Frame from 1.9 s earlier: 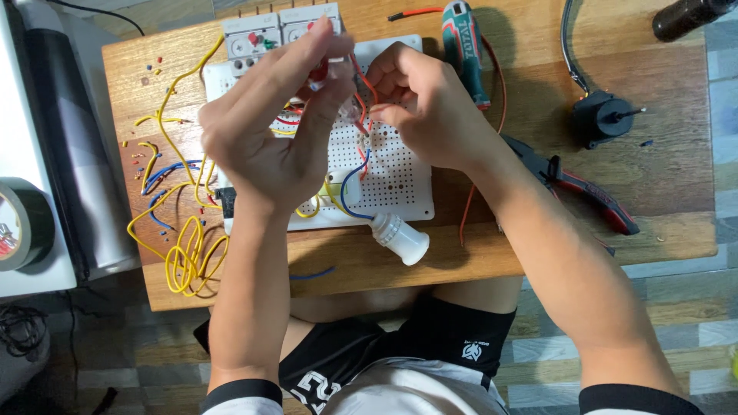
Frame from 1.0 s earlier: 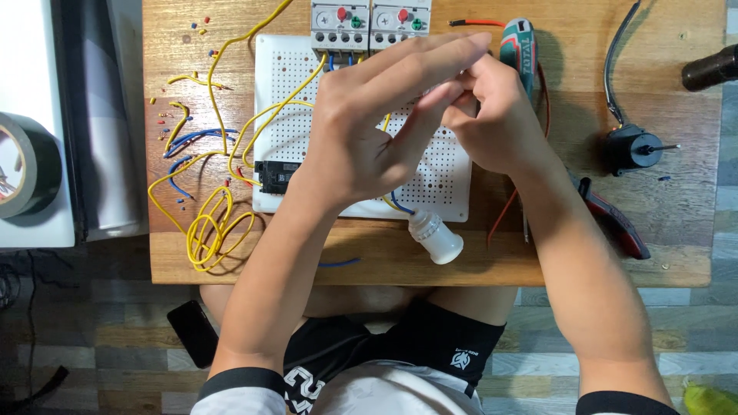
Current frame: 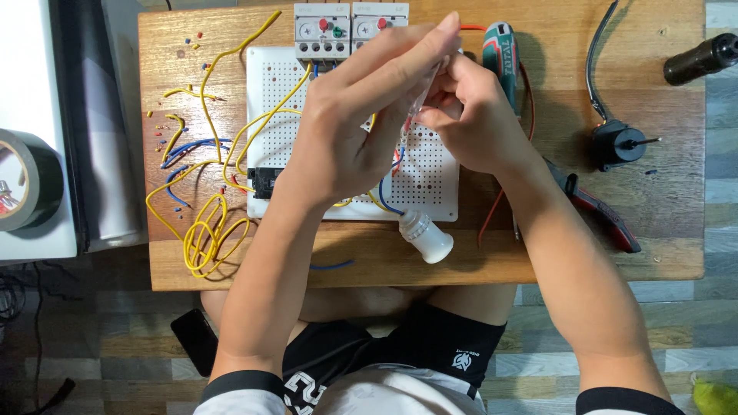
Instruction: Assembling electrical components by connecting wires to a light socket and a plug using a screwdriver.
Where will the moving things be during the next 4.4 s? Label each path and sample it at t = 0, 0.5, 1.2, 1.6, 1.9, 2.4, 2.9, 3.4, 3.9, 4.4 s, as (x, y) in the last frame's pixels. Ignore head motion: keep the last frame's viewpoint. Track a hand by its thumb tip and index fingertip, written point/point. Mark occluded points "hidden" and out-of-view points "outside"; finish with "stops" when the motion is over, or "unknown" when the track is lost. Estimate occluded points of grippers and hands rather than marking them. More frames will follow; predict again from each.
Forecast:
left hand: (422, 94)/(458, 31) (430, 93)/(448, 52) (426, 85)/(452, 42) (421, 76)/(449, 31) (440, 86)/(449, 53) (431, 80)/(443, 47) (433, 83)/(440, 44) (439, 85)/(446, 50) (448, 97)/(447, 52) (433, 102)/(460, 61)

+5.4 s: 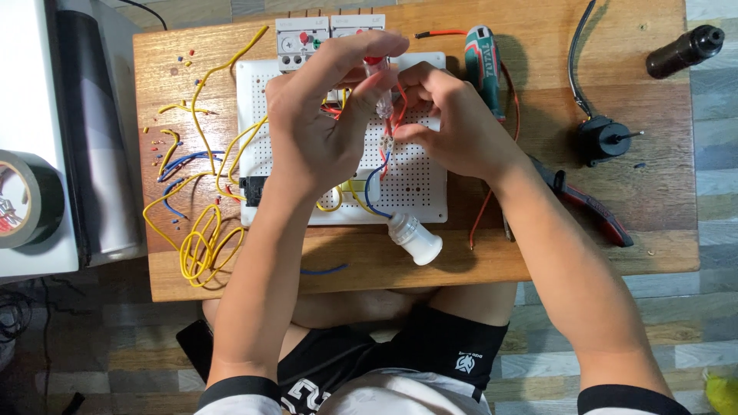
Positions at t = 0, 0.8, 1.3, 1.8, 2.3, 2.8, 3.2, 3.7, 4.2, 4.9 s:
clear tester screwdriver with red cap: (382, 95) (388, 98) (386, 100) (390, 98) (387, 77) (384, 72) (376, 83) (373, 84) (388, 92) (346, 92)
short red wire: (402, 104) (404, 104) (402, 106) (399, 111) (405, 98) (411, 92) (410, 93) (413, 90) (414, 90) (404, 95)
left hand: (393, 75)/(398, 46) (406, 82)/(400, 44) (398, 86)/(410, 46) (405, 97)/(405, 17) (400, 93)/(399, 16) (397, 83)/(392, 9) (402, 82)/(384, 23) (390, 64)/(376, 6) (398, 92)/(397, 19) (340, 68)/(299, 21)
right hand: (398, 139)/(389, 90) (397, 136)/(395, 89) (395, 133)/(398, 89) (396, 131)/(399, 87) (404, 131)/(399, 97) (398, 120)/(405, 114) (397, 145)/(397, 112) (393, 135)/(402, 109) (392, 133)/(400, 111) (397, 136)/(403, 102)

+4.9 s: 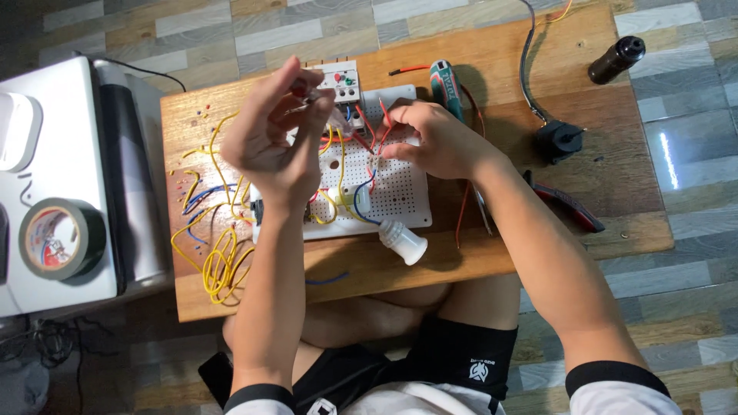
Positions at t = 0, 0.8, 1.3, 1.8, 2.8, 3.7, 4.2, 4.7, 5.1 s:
clear tester screwdriver with red cap: (336, 118) (428, 203) (422, 201) (438, 187) (436, 161) stops
left hand: (329, 100)/(296, 67) (428, 236)/(439, 244) (430, 255)/(439, 248) (465, 239)/(469, 232) (450, 231)/(464, 210) (301, 327)/(295, 323) (282, 330)/(281, 324) (283, 319)/(280, 306) (293, 320)/(288, 315)
right hand: (385, 157)/(388, 131) (390, 133)/(393, 132) (395, 128)/(390, 124) (394, 130)/(392, 124) (396, 110)/(393, 115) (413, 102)/(409, 106) (538, 130)/(530, 122) (574, 215)/(589, 202) (570, 214)/(586, 198)

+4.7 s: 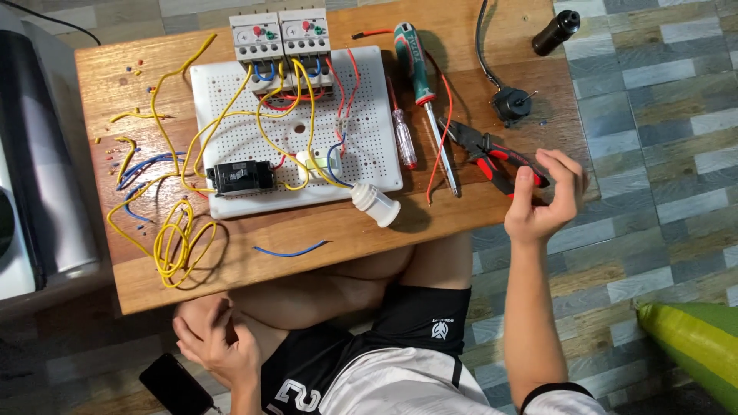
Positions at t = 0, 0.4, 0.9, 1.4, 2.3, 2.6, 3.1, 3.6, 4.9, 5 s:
black light socket body: (550, 38) (550, 38) (550, 38) (566, 14) (337, 88) (338, 99) (332, 97) (333, 100) stops
black light socket cap: (566, 23) (566, 23) (566, 23) (590, 0) (335, 64) (335, 79) (324, 75) (329, 81) (329, 91) (342, 83)
left hand: (235, 323)/(231, 309) (247, 323)/(241, 318) (250, 312)/(237, 323) (241, 326)/(236, 327) (346, 101)/(323, 88) (349, 119)/(344, 96) (349, 111)/(330, 104) (351, 116)/(336, 111) (354, 107)/(327, 120) (353, 122)/(328, 127)
right hand: (526, 169)/(537, 155) (523, 168)/(534, 152) (573, 133)/(595, 114) (572, 6)/outside (310, 82)/(319, 62) (362, 106)/(324, 63) (342, 112)/(330, 38) (325, 117)/(323, 50) (323, 99)/(325, 71) (342, 93)/(330, 61)

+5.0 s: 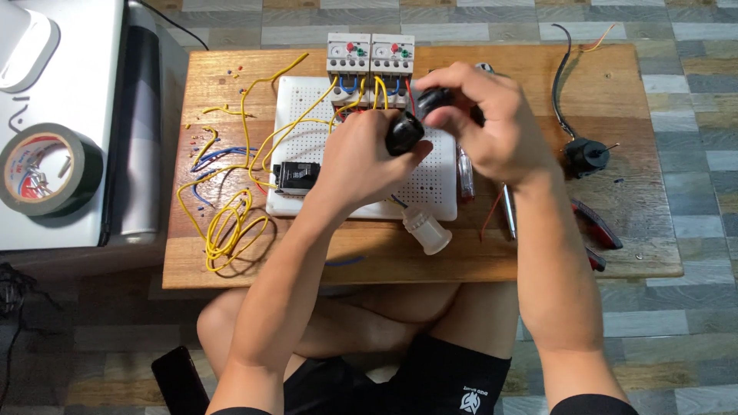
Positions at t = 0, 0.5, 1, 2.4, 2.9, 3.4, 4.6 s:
large green and red screwdriver: (505, 190) (505, 190) (505, 190) hidden hidden (588, 51) (511, 50)
black light socket body: (404, 133) (386, 117) (385, 113) (379, 127) (368, 111) (368, 108) (337, 92)
black light socket cap: (435, 101) (449, 92) (422, 103) (413, 104) stops
left hand: (422, 151)/(396, 153) (424, 128)/(414, 126) (412, 127)/(401, 114) (401, 133)/(394, 111) (351, 86)/(381, 98) (350, 80)/(386, 95) (329, 61)/(331, 98)
right hand: (422, 120)/(415, 92) (444, 106)/(452, 75) (442, 131)/(432, 67) unknown

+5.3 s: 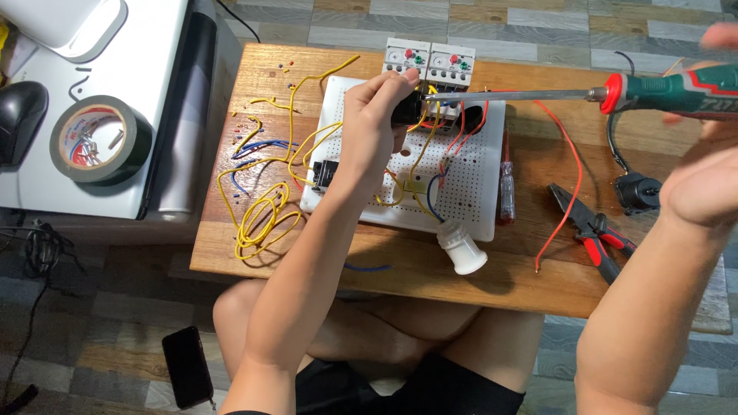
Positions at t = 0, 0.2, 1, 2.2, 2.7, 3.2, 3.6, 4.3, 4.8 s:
large green and red screwdriver: (600, 93) (595, 97) (593, 98) (589, 95) (602, 112) (600, 98) (596, 105) (595, 100) (596, 107)
left hand: (405, 77)/(419, 95) (401, 76)/(414, 97) (400, 75)/(411, 97) (396, 74)/(415, 81) (406, 79)/(420, 103) (404, 75)/(406, 106) (403, 78)/(412, 105) stops
right hand: outside/(699, 68) outside/(703, 85) (730, 125)/(711, 79) outside/(715, 73) outside/(729, 84) outside/(715, 71) outside/(714, 68) outside/(700, 73) outside/(730, 53)

